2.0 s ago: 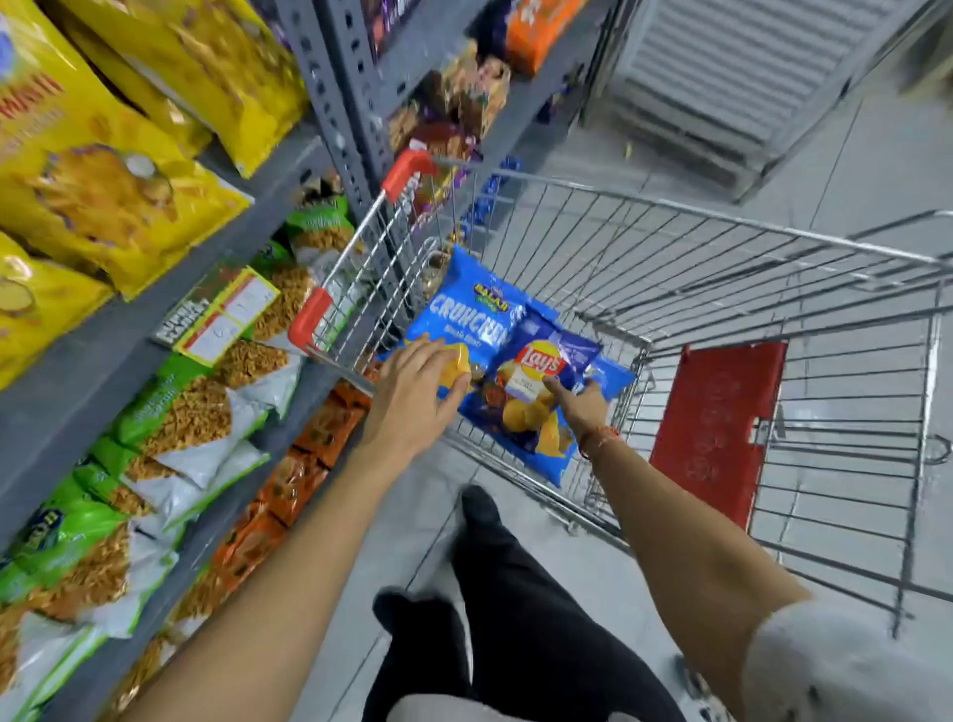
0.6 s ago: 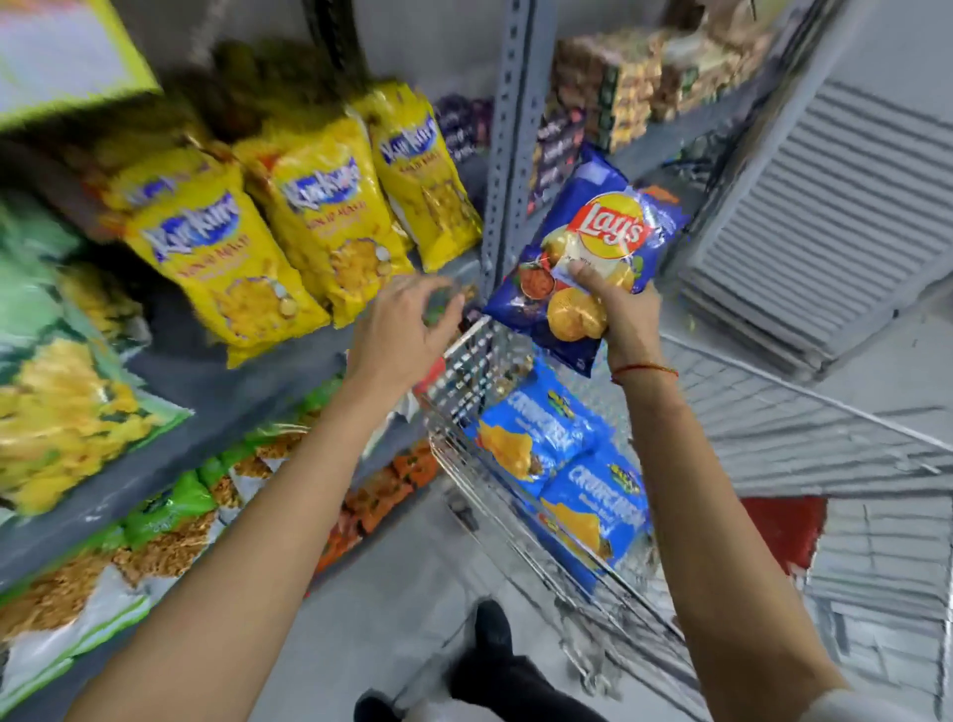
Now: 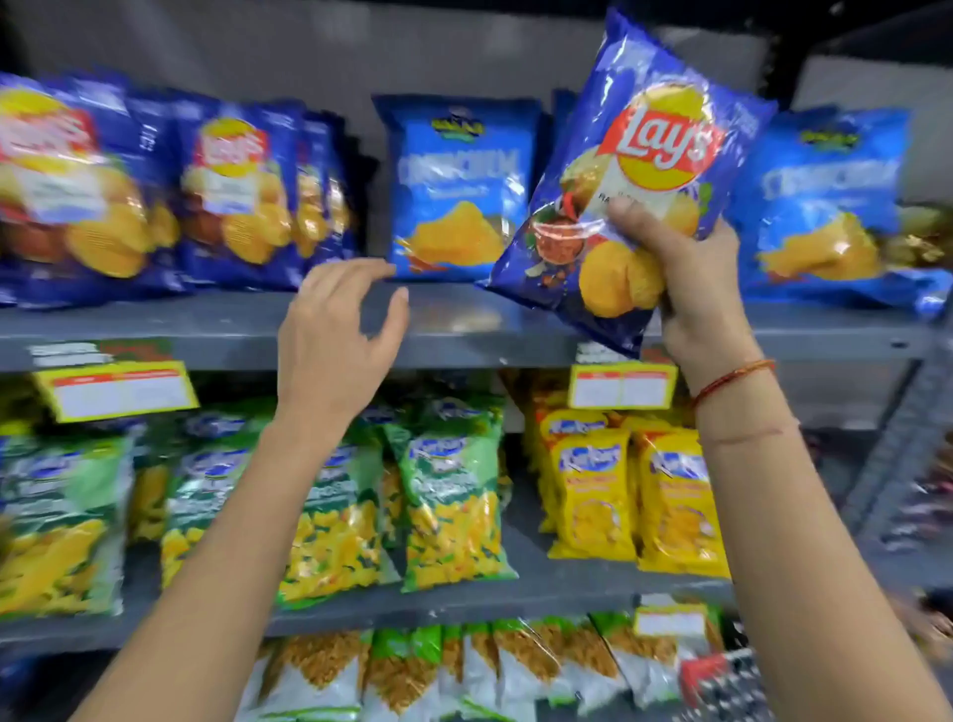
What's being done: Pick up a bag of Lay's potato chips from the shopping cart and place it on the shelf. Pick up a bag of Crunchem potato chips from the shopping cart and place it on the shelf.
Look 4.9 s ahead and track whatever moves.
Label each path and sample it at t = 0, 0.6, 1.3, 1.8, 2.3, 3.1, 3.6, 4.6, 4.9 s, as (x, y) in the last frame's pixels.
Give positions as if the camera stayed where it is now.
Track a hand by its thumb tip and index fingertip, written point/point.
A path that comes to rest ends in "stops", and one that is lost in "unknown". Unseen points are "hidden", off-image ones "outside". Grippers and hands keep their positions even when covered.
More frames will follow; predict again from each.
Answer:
dark blue Lay's chip bag: (633, 186) (290, 197) (266, 205) (262, 211) stops
left hand: (398, 290)/(389, 273) (215, 301)/(212, 314) (213, 308)/(219, 326) (555, 390)/(553, 377) (827, 697)/(801, 683) outside outside outside outside/(884, 193)
right hand: (605, 215)/(627, 188) (256, 216)/(301, 181) (277, 206)/(343, 193) (656, 354)/(695, 341) outside outside outside outside outside

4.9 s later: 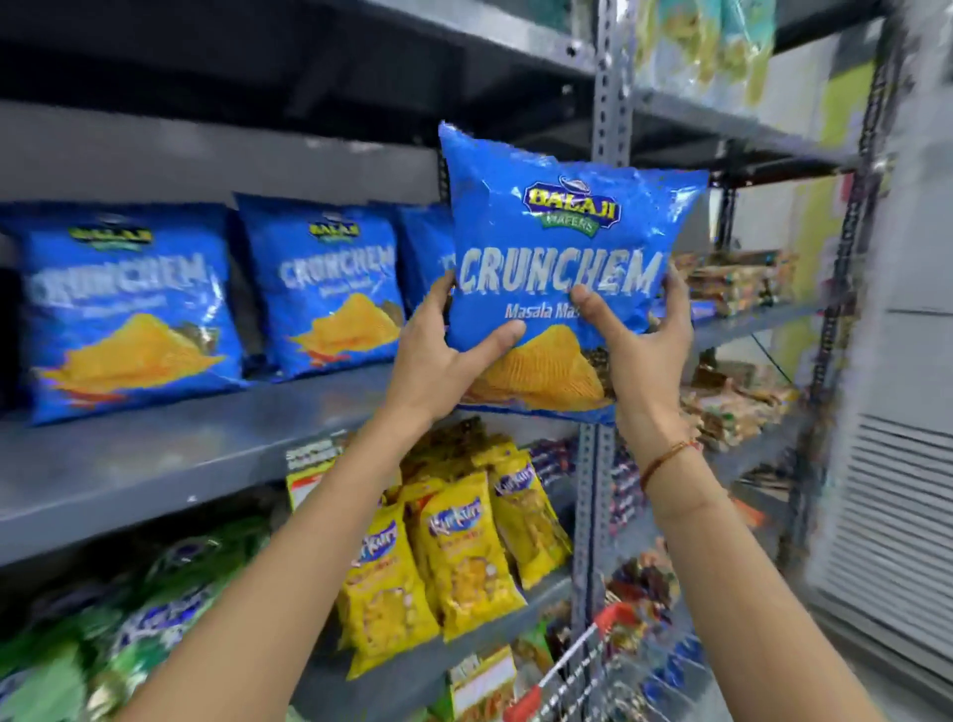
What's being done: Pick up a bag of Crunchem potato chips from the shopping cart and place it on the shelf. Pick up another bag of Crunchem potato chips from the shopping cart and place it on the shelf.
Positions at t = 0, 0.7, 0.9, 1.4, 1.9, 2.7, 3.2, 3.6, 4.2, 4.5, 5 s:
blue Crunchem chip bag: (554, 275) (349, 261) (345, 292) (351, 299) stops
blue Crunchem chip bag: outside outside outside outside outside outside outside outside (690, 603) (620, 440) (337, 237)
left hand: (523, 325)/(482, 282) (326, 297)/(275, 267) (331, 315)/(282, 290) (331, 314)/(266, 282) (571, 512)/(563, 486) outside outside outside (652, 589)/(626, 590) (576, 438)/(551, 440) (251, 247)/(258, 266)
right hand: (572, 293)/(636, 263) (374, 267)/(428, 227) (368, 286)/(419, 251) (380, 287)/(431, 262) (589, 463)/(607, 449) outside outside outside (697, 625)/(714, 617) (637, 453)/(652, 443) (354, 244)/(386, 236)

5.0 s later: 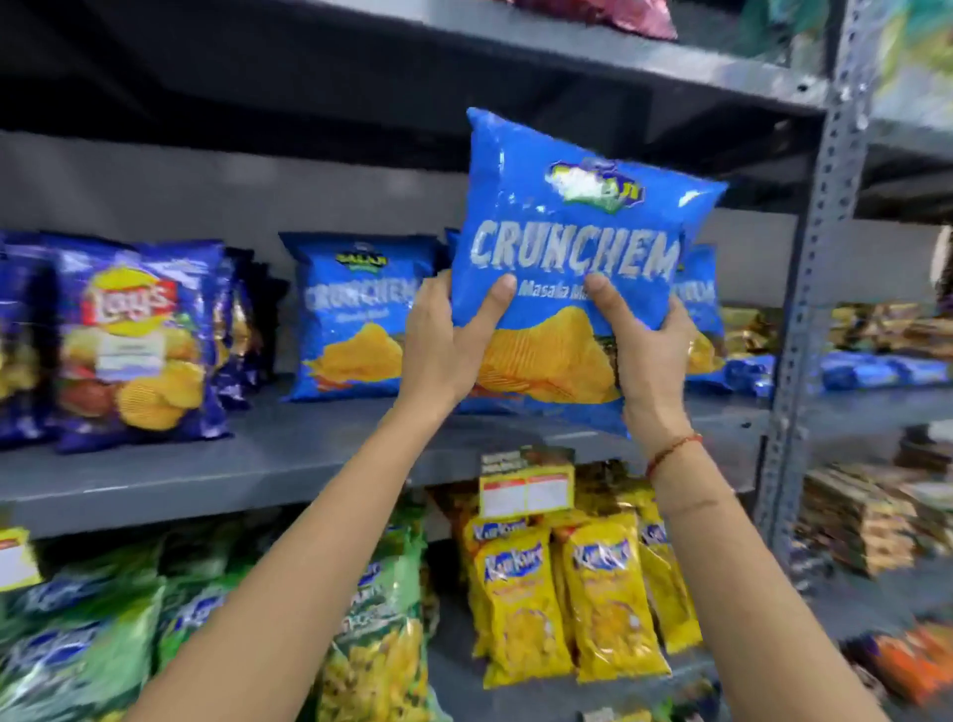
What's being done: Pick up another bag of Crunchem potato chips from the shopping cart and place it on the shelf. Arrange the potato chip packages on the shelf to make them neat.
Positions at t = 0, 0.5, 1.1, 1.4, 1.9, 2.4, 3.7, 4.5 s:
dark blue Lay's chip bag: (137, 345) (137, 345) (137, 345) (137, 345) (157, 340) (123, 336) (98, 344) (98, 344)
blue Crunchem chip bag: (573, 271) (374, 306) (361, 329) (354, 332) (354, 332) (354, 332) (360, 337) (369, 319)
left hand: (510, 276)/(497, 291) (330, 300)/(330, 307) (320, 334)/(311, 350) (268, 380)/(237, 338) (75, 459)/(39, 451) (68, 461)/(38, 487) (332, 283)/(336, 308) (341, 303)/(298, 293)
right hand: (589, 278)/(605, 271) (388, 288)/(414, 288) (377, 303)/(431, 297) (351, 300)/(399, 271) (137, 387)/(199, 343) (87, 396)/(164, 337) (368, 264)/(403, 286) (388, 282)/(437, 262)

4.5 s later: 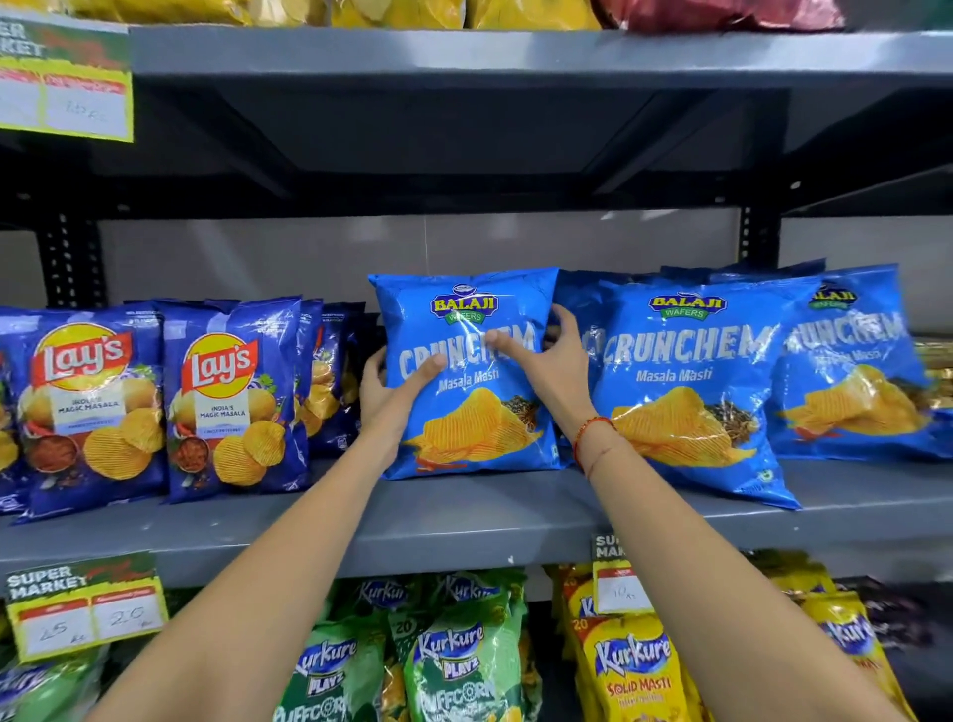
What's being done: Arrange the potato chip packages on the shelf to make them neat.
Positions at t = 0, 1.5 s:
blue Crunchem chip bag: (688, 384) (655, 366)
left hand: (440, 356)/(400, 346) (671, 394)/(594, 362)
right hand: (487, 333)/(538, 308) (696, 334)/(706, 332)

